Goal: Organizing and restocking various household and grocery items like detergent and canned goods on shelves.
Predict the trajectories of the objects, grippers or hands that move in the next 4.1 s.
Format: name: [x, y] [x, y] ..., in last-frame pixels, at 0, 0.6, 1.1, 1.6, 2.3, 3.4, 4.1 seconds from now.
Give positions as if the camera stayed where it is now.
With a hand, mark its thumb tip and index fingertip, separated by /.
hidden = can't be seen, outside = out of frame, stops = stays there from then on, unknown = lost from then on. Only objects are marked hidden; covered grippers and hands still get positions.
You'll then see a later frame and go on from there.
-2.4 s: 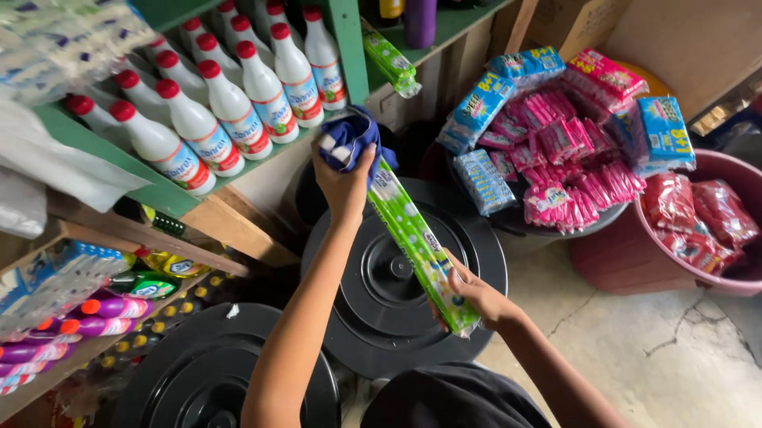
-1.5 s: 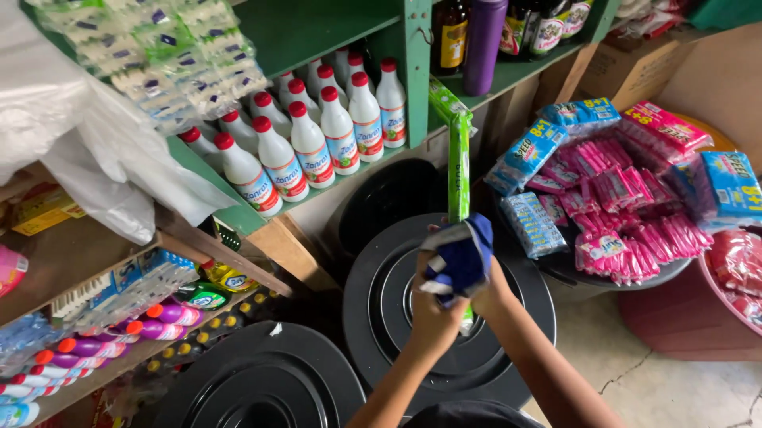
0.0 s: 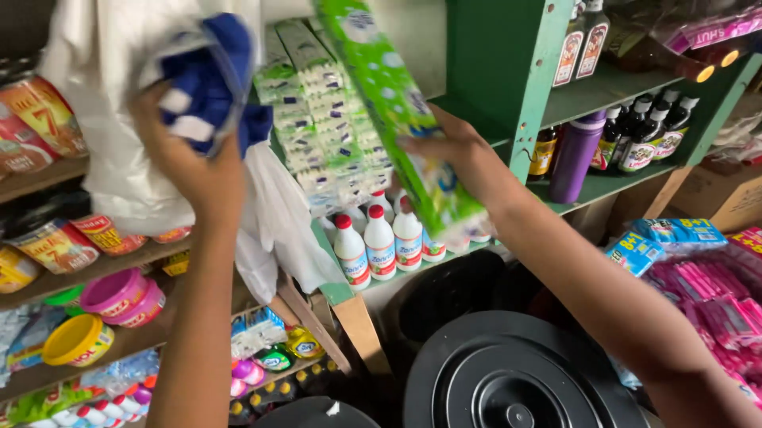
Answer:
long green detergent bar pack: [399, 113] [266, 76] [276, 64] [270, 46] [270, 58] hidden hidden
blue cloth with white trim: [208, 83] [183, 94] [165, 100] [148, 101] [162, 107] [516, 406] outside
left hand: [234, 109]/[176, 81] [204, 121]/[161, 91] [172, 127]/[126, 111] [156, 126]/[113, 110] [169, 133]/[118, 113] [501, 402]/[499, 399] outside
right hand: [406, 146]/[394, 116] [268, 132]/[291, 60] [273, 111]/[296, 68] [287, 67]/[266, 58] [283, 62]/[264, 59] [537, 391]/[528, 389] outside

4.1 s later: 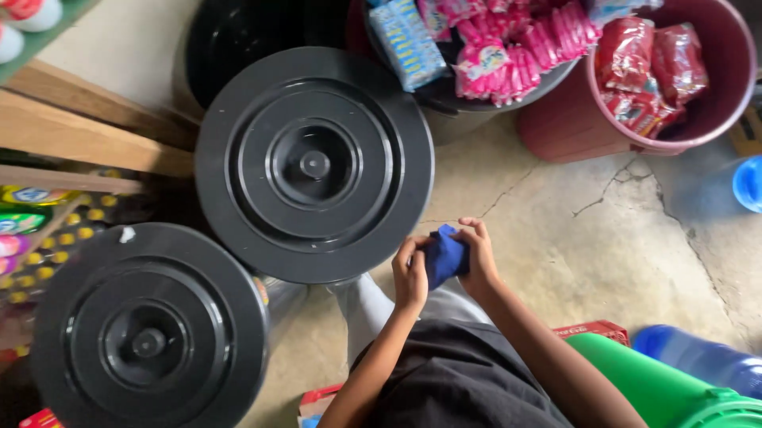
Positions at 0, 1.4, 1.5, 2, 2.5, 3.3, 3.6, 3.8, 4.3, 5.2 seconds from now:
blue cloth with white trim: [444, 254] [302, 183] [305, 176] [318, 179] stops
blue Speed detergent pack: outside outside outside outside outside [274, 130] [292, 149] [292, 149] [292, 149] hidden
blue Speed detergent pack: [407, 42] [407, 42] [407, 42] [407, 42] [407, 42] [407, 42] [407, 42] [418, 46] [427, 41] [280, 116]
left hand: [423, 253]/[436, 245] [307, 178]/[275, 167] [313, 171]/[291, 152] outside outside [264, 146]/[247, 155] [363, 77]/[338, 77] [443, 64]/[417, 88] [411, 57]/[418, 79] [277, 128]/[247, 125]
right hand: [451, 235]/[460, 219] [439, 98]/[444, 75] [440, 67]/[440, 39] outside outside [310, 108]/[311, 100] [389, 24]/[391, 2] [393, 14]/outside [416, 26]/outside [321, 113]/[286, 64]

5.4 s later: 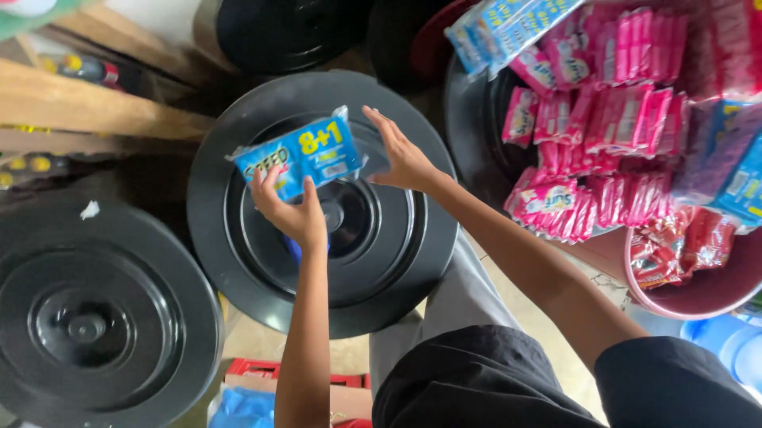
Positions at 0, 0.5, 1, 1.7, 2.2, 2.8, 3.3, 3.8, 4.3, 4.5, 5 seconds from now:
blue Speed detergent pack: [524, 24] [504, 16] [507, 50] [405, 192] [388, 175] stops
blue Speed detergent pack: [467, 45] [467, 45] [467, 45] [467, 45] [467, 45] [499, 15] [500, 44] [414, 202] [424, 224] [421, 205] [440, 206]
left hand: [311, 174]/[280, 165] [509, 71]/outside [514, 68]/[482, 41] [355, 194]/[370, 205] [368, 198]/[346, 201] [440, 193]/[402, 186] [441, 128]/[445, 137] [395, 223]/[380, 222] [409, 237]/[385, 228] [424, 221]/[392, 180] [422, 236]/[391, 230]
right hand: [372, 182]/[366, 110] [540, 63]/outside [552, 90]/[586, 26] [417, 171]/[423, 168] [427, 142]/[427, 117] [495, 51]/[458, 20] [490, 85]/outside [457, 216]/[439, 161] [453, 208]/[455, 192] [465, 213]/[433, 162] [470, 197]/[446, 203]

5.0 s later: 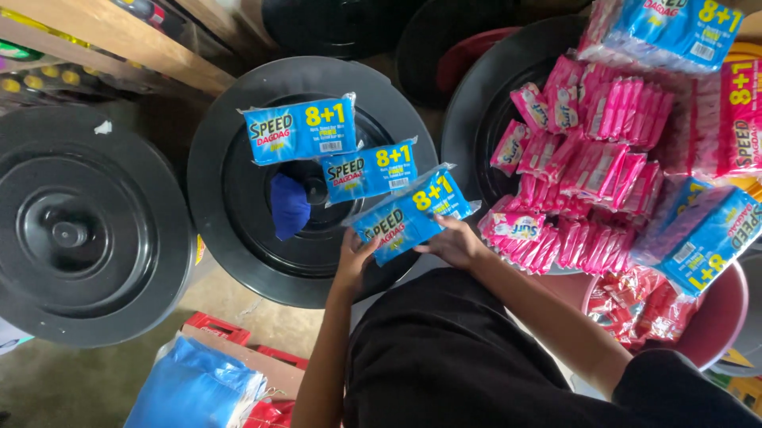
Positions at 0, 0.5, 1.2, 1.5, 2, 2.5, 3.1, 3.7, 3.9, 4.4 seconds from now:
blue Speed detergent pack: [411, 215] [377, 181] [368, 181] [359, 173] stops
blue Speed detergent pack: [675, 29] [675, 29] [675, 29] [670, 28] [671, 17] [415, 104] [483, 113] [347, 223] [356, 227] [361, 217]
left hand: [384, 237]/[359, 223] [352, 189]/[330, 182] [345, 194]/[326, 191] [386, 192]/[343, 180] [409, 210]/[398, 169] [409, 223]/[385, 191] [370, 274]/[354, 259] [302, 274]/[299, 260] [279, 297]/[279, 288] [335, 284]/[334, 272]
right hand: [437, 213]/[415, 213] [398, 182]/[391, 197] [540, 111]/[544, 94] [646, 84]/outside [654, 67]/outside [428, 132]/[397, 81] [481, 153]/[477, 90] [363, 244]/[328, 206] [364, 250]/[336, 209] [414, 282]/[426, 253]

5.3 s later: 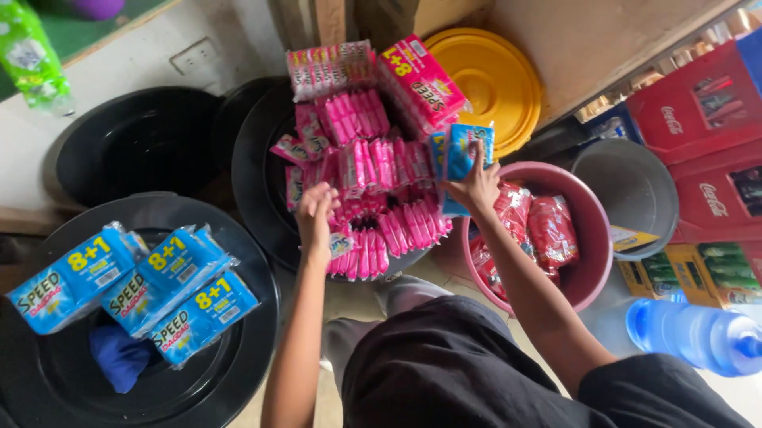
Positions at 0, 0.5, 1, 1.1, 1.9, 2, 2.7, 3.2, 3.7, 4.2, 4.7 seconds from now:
blue Speed detergent pack: [467, 164] [365, 252] [123, 400] [104, 391] [167, 330] [169, 329] [154, 342] [159, 340] [176, 333] [192, 322] [182, 326]
blue Speed detergent pack: hidden [437, 152] [437, 152] [437, 152] [437, 152] [437, 152] [437, 152] [437, 152] [437, 152] [437, 152] [430, 172]
left hand: [328, 193]/[326, 185] [290, 233]/[294, 225] [173, 367]/[153, 359] [161, 364]/[133, 360] [182, 341]/[183, 347] [182, 340]/[183, 347] [183, 349]/[183, 352] [178, 349]/[177, 351] [194, 348]/[194, 352] [191, 345]/[182, 345] [171, 335]/[197, 314]
right hand: [438, 184]/[480, 141] [385, 260]/[377, 181] [224, 367]/[151, 362] [206, 355]/[135, 357] [246, 309]/[241, 276] [248, 300]/[242, 270] [268, 271]/[267, 274] [278, 279]/[277, 284] [270, 272]/[272, 273] [286, 273]/[284, 273] [411, 199]/[445, 174]

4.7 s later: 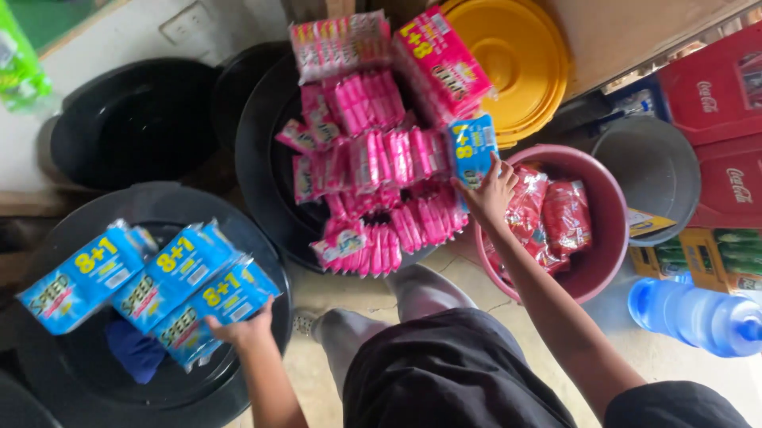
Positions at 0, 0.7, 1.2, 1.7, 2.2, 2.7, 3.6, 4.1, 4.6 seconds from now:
blue Speed detergent pack: [217, 311] [230, 291] stops
blue Speed detergent pack: [474, 151] [514, 165] [331, 302] outside outside outside [18, 218] outside [49, 212]
left hand: [206, 318]/[229, 295] [298, 289]/[311, 289] [411, 340]/[349, 285] [243, 407]/[159, 404] [191, 418]/[185, 402] [181, 388]/[160, 377] [118, 265]/[125, 259] [15, 247]/outside [75, 202]/[60, 212]
right hand: [452, 180]/[491, 153] [512, 176]/[532, 143] [364, 261]/[362, 243] [181, 401]/[194, 368] outside/[215, 359] [171, 427]/[184, 344] [94, 186]/[106, 185] [39, 166]/[59, 185] [113, 183]/[129, 185]

